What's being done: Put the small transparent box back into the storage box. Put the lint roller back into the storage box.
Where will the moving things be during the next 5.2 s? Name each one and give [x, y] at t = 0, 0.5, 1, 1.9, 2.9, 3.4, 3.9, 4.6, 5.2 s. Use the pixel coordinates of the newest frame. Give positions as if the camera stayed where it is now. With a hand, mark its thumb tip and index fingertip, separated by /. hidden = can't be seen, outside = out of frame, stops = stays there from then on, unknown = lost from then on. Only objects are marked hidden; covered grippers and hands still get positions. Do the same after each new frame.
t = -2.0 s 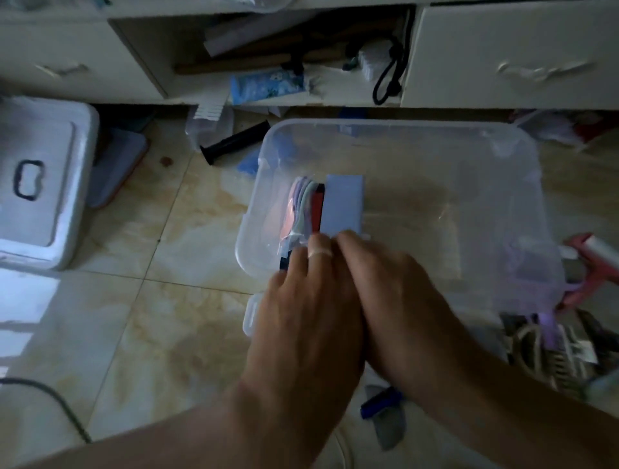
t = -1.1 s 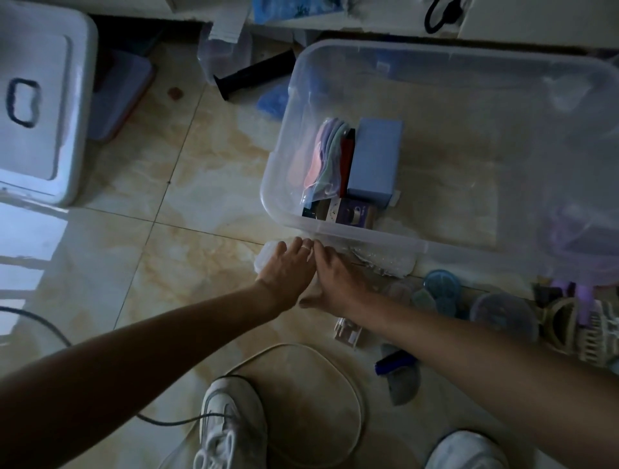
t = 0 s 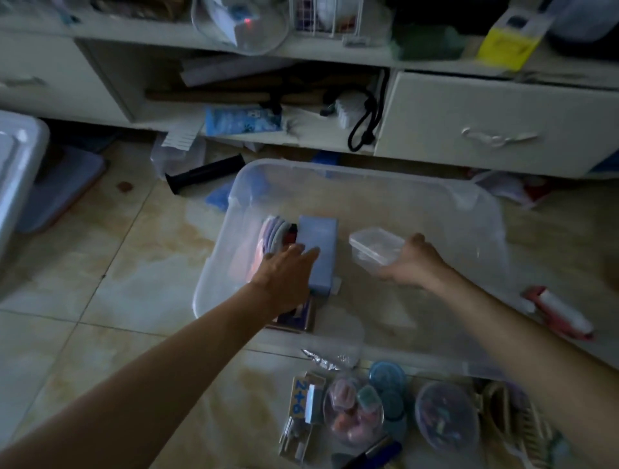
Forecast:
small transparent rectangular box: [376, 249] [358, 253] [357, 263] [356, 249] [356, 248] [354, 253] stops
left hand: [309, 284]/[319, 242] [303, 302]/[325, 264] [306, 310]/[323, 267] [318, 289]/[327, 245] [301, 300]/[322, 273] [318, 290]/[327, 266] [331, 288]/[329, 268] [361, 286]/[357, 264] [460, 283]/[467, 263]
right hand: [368, 273]/[410, 246] [344, 279]/[378, 254] [346, 288]/[385, 262] [343, 290]/[347, 253] [358, 293]/[357, 270] [352, 282]/[348, 265] [359, 279]/[356, 264] [381, 289]/[384, 275] [514, 253]/[519, 255]

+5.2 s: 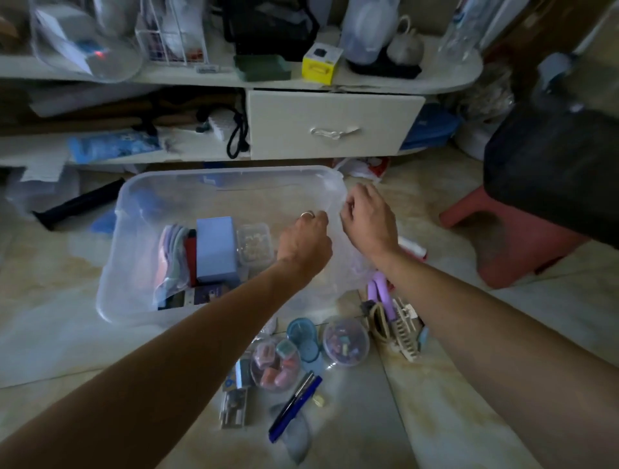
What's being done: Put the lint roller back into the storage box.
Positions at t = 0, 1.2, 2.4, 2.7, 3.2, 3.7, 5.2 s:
purple lint rollers: [380, 288] [375, 244] [316, 153] [297, 229] [295, 237] [295, 240] [287, 240]
left hand: [319, 233]/[323, 219] [339, 248]/[342, 234] [284, 246]/[281, 240] [269, 266]/[268, 253] [291, 274]/[291, 270] [304, 294]/[308, 279] [317, 230]/[315, 224]
right hand: [348, 204]/[351, 205] [372, 254]/[400, 238] [322, 196]/[336, 175] [307, 239]/[312, 236] [293, 254]/[299, 253] [295, 255]/[304, 263] [395, 249]/[402, 243]

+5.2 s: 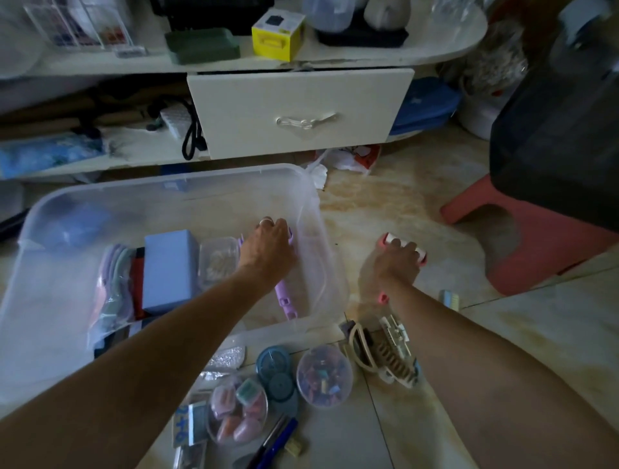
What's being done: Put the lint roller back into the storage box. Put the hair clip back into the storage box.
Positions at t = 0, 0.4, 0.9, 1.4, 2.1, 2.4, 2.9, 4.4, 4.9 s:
pink lint roller: [399, 253] [396, 224] [239, 155] [270, 228] [261, 228] stops
tan looped hair clip: [362, 347] [362, 347] [362, 347] [362, 347] [362, 347] [362, 347] [362, 348] [409, 249] [270, 269]
small black hair clip: [347, 330] [347, 330] [347, 330] [347, 330] [347, 330] [347, 330] [347, 330] [400, 221] [242, 268]
left hand: [284, 244]/[283, 235] [245, 250]/[250, 240] [204, 263]/[207, 247] [214, 300]/[228, 282] [224, 283]/[230, 264] [282, 245]/[287, 235] [309, 272]/[306, 274] [299, 248]/[301, 250] [250, 228]/[258, 250]
right hand: [386, 256]/[395, 247] [399, 241]/[421, 231] [250, 195]/[258, 178] [274, 229]/[279, 234] [259, 212]/[268, 216] [329, 176]/[332, 184] [347, 329]/[361, 324] [392, 218]/[398, 219] [234, 249]/[254, 251]

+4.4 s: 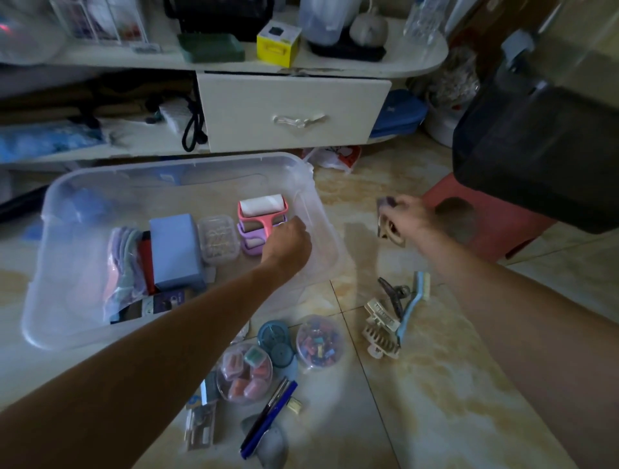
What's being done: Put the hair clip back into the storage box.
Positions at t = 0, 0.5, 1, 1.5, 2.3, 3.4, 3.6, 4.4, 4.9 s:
tan looped hair clip: [391, 229] [273, 246] [296, 266] [295, 262] [294, 256] stops
small black hair clip: [384, 206] [249, 245] [248, 279] [268, 264] stops
dark gray hair clip: [393, 294] hidden hidden hidden hidden [385, 287] [387, 284] [419, 250] [297, 188]
cream claw hair clips: [381, 330] [381, 330] [381, 330] [381, 330] [381, 330] [394, 331] [387, 332] [386, 371] [378, 310]
left hand: [300, 227]/[300, 231] [258, 209]/[263, 229] [265, 261]/[259, 273] [258, 270]/[267, 269] [261, 242]/[262, 242] [391, 335]/[387, 304] [378, 336]/[374, 303] [365, 381]/[384, 344] [364, 330]/[370, 298]
right hand: [377, 202]/[382, 204] [244, 227]/[260, 230] [268, 238]/[278, 236] [272, 222]/[277, 232] [283, 216]/[282, 220] [388, 292]/[384, 276] [393, 291]/[397, 274] [408, 259]/[417, 262] [290, 181]/[298, 190]

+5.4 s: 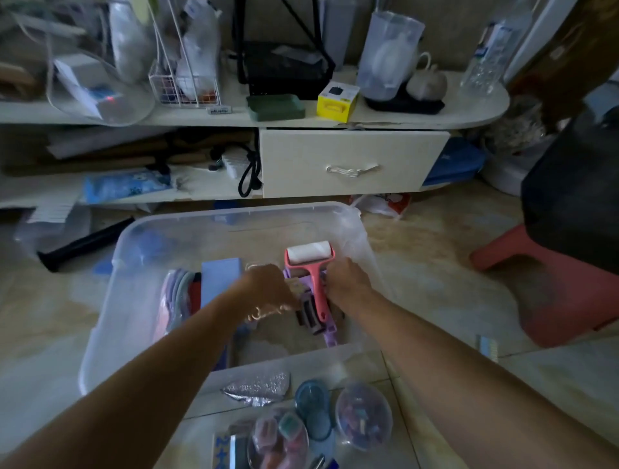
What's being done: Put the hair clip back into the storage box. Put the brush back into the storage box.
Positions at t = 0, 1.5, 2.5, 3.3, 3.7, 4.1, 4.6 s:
cream claw hair clips: [271, 308] [308, 302] hidden [303, 300] stops
light blue scrub brush: [486, 348] [486, 348] [486, 348] [474, 393] [450, 325] [370, 233] [315, 270]
round clear tub of colorful clips: [364, 416] [364, 416] [364, 416] [364, 416] [350, 398] [383, 427] [267, 293]
left hand: [294, 304]/[277, 301] [303, 290]/[296, 289] [335, 252]/[335, 248] [413, 455]/[411, 384] [384, 454]/[390, 384] [423, 455]/[406, 381] [332, 286]/[323, 237]
right hand: [319, 277]/[325, 275] [321, 276]/[330, 262] [340, 232]/[345, 239] [457, 365]/[482, 341] [437, 331]/[452, 322] [363, 209]/[360, 215] [327, 246]/[330, 241]

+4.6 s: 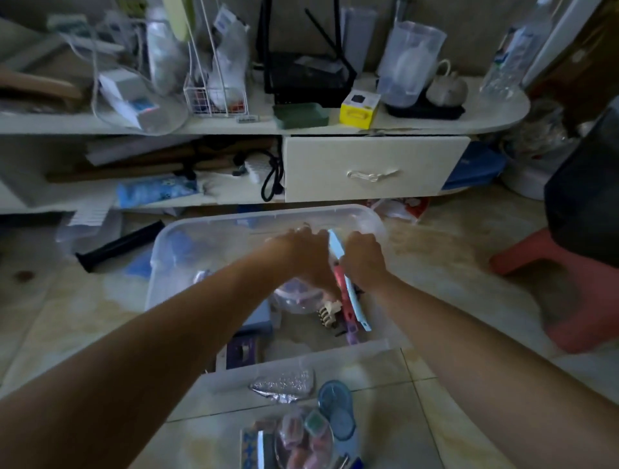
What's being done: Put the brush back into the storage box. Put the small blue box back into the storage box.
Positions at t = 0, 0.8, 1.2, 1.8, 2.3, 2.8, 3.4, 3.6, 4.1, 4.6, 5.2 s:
light blue scrub brush: [345, 271] [351, 252] [351, 249] [348, 252] [351, 346] stops
round clear tub of colorful clips: [299, 293] [298, 341] [296, 344] [300, 343] [296, 339] [296, 339] [296, 339] [296, 339] [296, 339] hidden hidden
round clear tub of pink and green pieces: [304, 440] [304, 440] [304, 440] [304, 440] [304, 440] [304, 440] [313, 455] [316, 460] [328, 440] [324, 395] [304, 320]
small round blue box: [336, 404] [336, 404] [336, 404] [336, 404] [336, 404] [336, 404] [334, 401] [334, 400] [333, 406] [332, 412] [320, 412]
left hand: [361, 287]/[349, 239] [312, 357]/[321, 300] [316, 358]/[315, 316] [295, 360]/[319, 324] [313, 300]/[316, 301] [348, 316]/[343, 296] outside/[343, 414] outside/[338, 416] outside/[340, 395] [333, 434]/[356, 328] [307, 348]/[313, 291]
right hand: [350, 249]/[353, 244] [359, 256]/[360, 249] [355, 259]/[358, 247] [352, 264]/[354, 250] [330, 275]/[337, 267] [355, 316]/[353, 319] [345, 423]/[347, 412] [343, 426]/[345, 410] [326, 419]/[323, 378] [335, 433]/[333, 389] [319, 460]/[309, 394]

